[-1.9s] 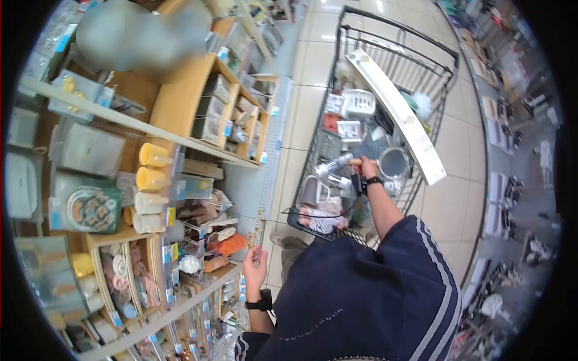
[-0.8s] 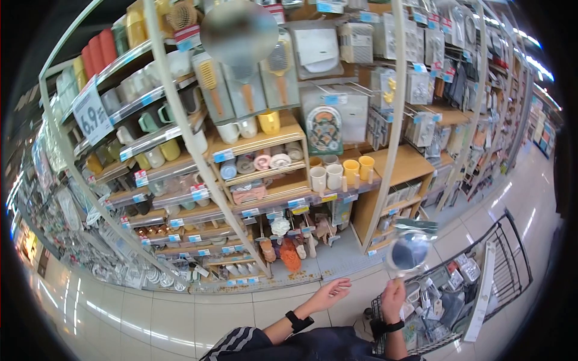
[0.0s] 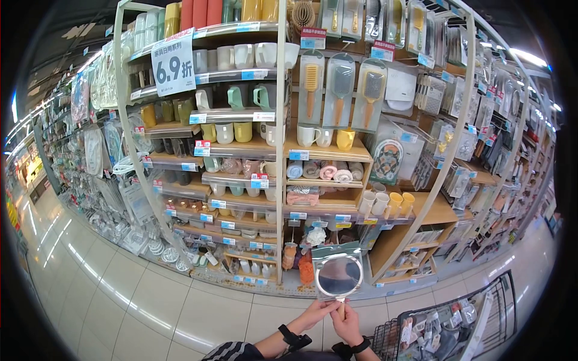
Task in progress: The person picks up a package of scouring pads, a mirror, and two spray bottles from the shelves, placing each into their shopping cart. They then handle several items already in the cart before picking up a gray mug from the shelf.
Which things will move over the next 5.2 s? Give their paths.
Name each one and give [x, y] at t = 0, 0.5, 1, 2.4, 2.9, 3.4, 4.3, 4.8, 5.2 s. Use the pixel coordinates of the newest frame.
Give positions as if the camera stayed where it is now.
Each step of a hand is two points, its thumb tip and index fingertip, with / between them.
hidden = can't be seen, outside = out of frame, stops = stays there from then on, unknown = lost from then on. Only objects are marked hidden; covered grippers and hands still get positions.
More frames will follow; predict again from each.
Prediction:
round hand mirror with wooden handle: [340, 276] [348, 285] [399, 331] [455, 298] [468, 243] [480, 218] [500, 170] [497, 140] [493, 138]
black wire shopping cart: [449, 326] [449, 326] [449, 326] [455, 336] [465, 323] [475, 308] [500, 278] [505, 267] [507, 264]
left hand: [337, 303]/[344, 299] [358, 315]/[361, 308] outside/[407, 352] [451, 332]/[446, 325] [470, 264]/[466, 265] [480, 234]/[477, 234] [505, 184]/[502, 186] [504, 154]/[503, 155] [501, 152]/[499, 153]
right hand: [333, 312]/[334, 310] [364, 327]/[353, 332] outside/[400, 358] outside [405, 360]/[409, 360] [433, 337]/[437, 338] [477, 303]/[478, 306] [487, 291]/[489, 293] [491, 287]/[490, 289]

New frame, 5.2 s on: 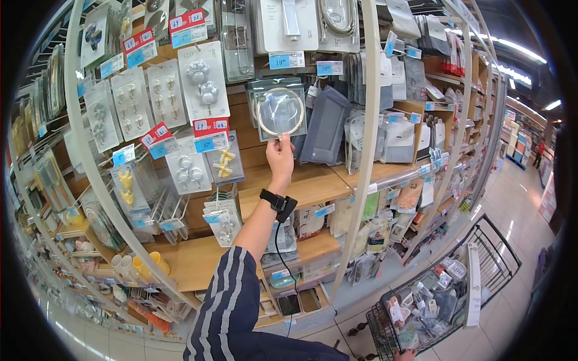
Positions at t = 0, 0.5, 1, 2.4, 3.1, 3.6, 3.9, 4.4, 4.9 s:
black wire shopping cart: [443, 296] [446, 288] [446, 293] [443, 306] [443, 306] [443, 306] [443, 306] [443, 306] [435, 315]
small clear spray bottle: hidden hidden hidden [415, 328] [365, 309] [367, 274] [377, 279] [353, 347] outside
small clear spray bottle: outside outside outside outside outside [415, 319] [427, 296] [369, 342] outside
left hand: [286, 133]/[287, 138] [277, 127]/[278, 129] [295, 163]/[287, 161] [391, 327]/[389, 320] [376, 302]/[367, 300] [366, 268]/[367, 261] [379, 272]/[378, 261] [371, 351]/[359, 335] outside
right hand: [396, 352]/[399, 352] [405, 344]/[409, 344] [401, 350]/[409, 344] [413, 339]/[417, 336] [418, 311]/[409, 321] [419, 314]/[417, 319] [428, 303]/[426, 298] [373, 357]/[373, 338] outside

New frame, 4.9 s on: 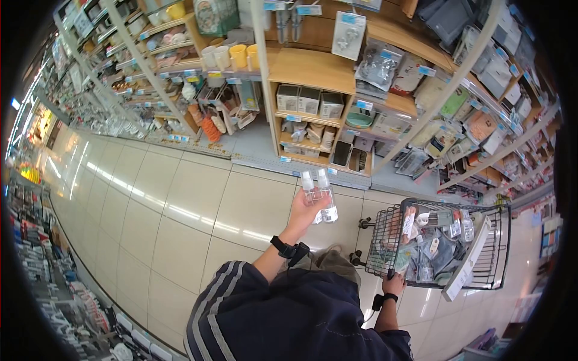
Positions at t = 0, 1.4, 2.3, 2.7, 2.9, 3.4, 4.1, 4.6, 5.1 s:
black wire shopping cart: [443, 245] [432, 275] [427, 287] [424, 295] [426, 294] [432, 287] [449, 270] [465, 259] [477, 249]
small clear spray bottle: [311, 198] [375, 281] [365, 288] [369, 294] [385, 298] [412, 282] [458, 250] [466, 245] [479, 273]
small clear spray bottle: [327, 196] [389, 286] [378, 293] [383, 302] [397, 306] [421, 290] [463, 256] [471, 252] [483, 279]
left hand: [329, 200]/[320, 189] [392, 290]/[384, 270] [381, 295]/[374, 277] [380, 299]/[376, 285] [393, 304]/[391, 291] [418, 289]/[418, 277] [461, 258]/[460, 247] [469, 253]/[467, 243] [480, 278]/[480, 269]
right hand: [385, 275]/[395, 274] [380, 338]/[388, 337] [367, 336]/[380, 333] [361, 337]/[369, 335] [362, 337]/[368, 336] [370, 330]/[371, 331] [399, 317]/[403, 314] [424, 307]/[429, 305] [448, 297]/[454, 293]

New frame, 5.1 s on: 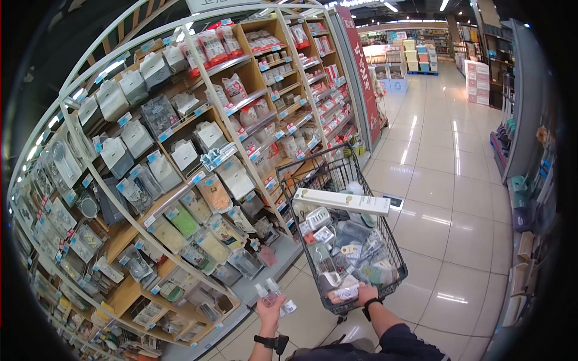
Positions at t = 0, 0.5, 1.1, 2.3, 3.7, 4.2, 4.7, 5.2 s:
black wire shopping cart: [340, 232] [350, 212] [348, 197] [378, 246] [238, 339] [177, 353] [141, 349] outside
small clear spray bottle: [268, 300] [283, 286] [309, 247] outside hidden hidden outside [97, 358]
small clear spray bottle: [281, 296] [296, 280] [318, 240] outside outside outside [102, 360] [98, 356]
left hand: [283, 297]/[272, 293] [296, 280]/[285, 278] [320, 240]/[309, 241] outside unknown
right hand: [356, 303]/[362, 290] [369, 285]/[373, 271] [391, 266]/[392, 248] [400, 296]/[403, 281] [258, 349]/[269, 347] [201, 356]/[213, 357] [163, 350]/[173, 354] outside

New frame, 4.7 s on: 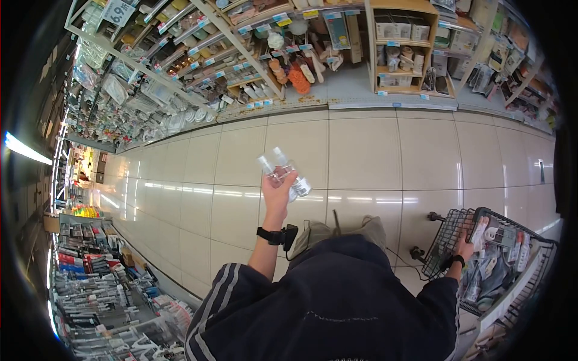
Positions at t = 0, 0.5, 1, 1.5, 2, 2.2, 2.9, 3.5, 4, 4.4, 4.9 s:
black wire shopping cart: [490, 266] [449, 269] [403, 253] [348, 245] [296, 229] [286, 224] [274, 223] [267, 224] [267, 217] stops
small clear spray bottle: [275, 178] [243, 133] [187, 152] [146, 161] [131, 156] [130, 155] [129, 160] [132, 160] stops
small clear spray bottle: [292, 172] [254, 132] [194, 152] [150, 160] [134, 154] [133, 152] [131, 157] [134, 159] [139, 167] [137, 164] [135, 164]
left hand: [297, 170]/[283, 162] [254, 133]/[250, 125] [194, 156]/[194, 149] [150, 162]/[151, 157] [133, 154]/[134, 152] [132, 153]/[133, 151] [130, 158]/[132, 155] [132, 160]/[134, 157] [136, 166]/[141, 164] [136, 161]/[141, 162] [133, 161]/[138, 162]
right hand: [469, 227]/[471, 239] [396, 235]/[404, 244] [314, 215]/[325, 228] [247, 203]/[257, 212] [211, 195]/[218, 204] [205, 191]/[212, 200] [195, 211]/[202, 214] [189, 212]/[193, 216] [136, 171]/[142, 166] [134, 167]/[139, 164] [132, 169]/[138, 164]

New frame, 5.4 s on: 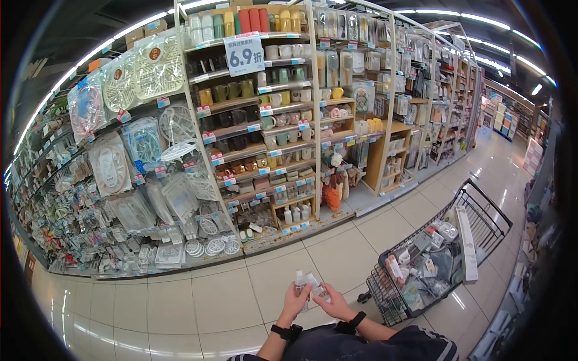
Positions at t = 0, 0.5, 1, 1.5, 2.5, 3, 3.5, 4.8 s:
black wire shopping cart: [433, 259] [433, 259] [433, 259] [433, 259] [419, 266] [417, 266] [402, 285] [312, 312]
small clear spray bottle: [300, 289] [301, 290] [287, 293] [295, 299] [307, 347] outside outside [96, 323]
small clear spray bottle: [319, 288] [329, 287] [324, 290] [322, 296] [324, 348] outside outside [102, 321]
left hand: [310, 287]/[306, 287] [313, 293]/[302, 287] [302, 296]/[292, 290] [306, 304]/[297, 295] [319, 343]/[312, 341] outside outside [99, 319]/[98, 320]
right hand: [315, 300]/[321, 286] [326, 297]/[329, 280] [319, 300]/[323, 283] [320, 305]/[322, 288] [363, 311]/[372, 296] [383, 304]/[388, 310] [363, 325]/[373, 326] [231, 323]/[239, 327]

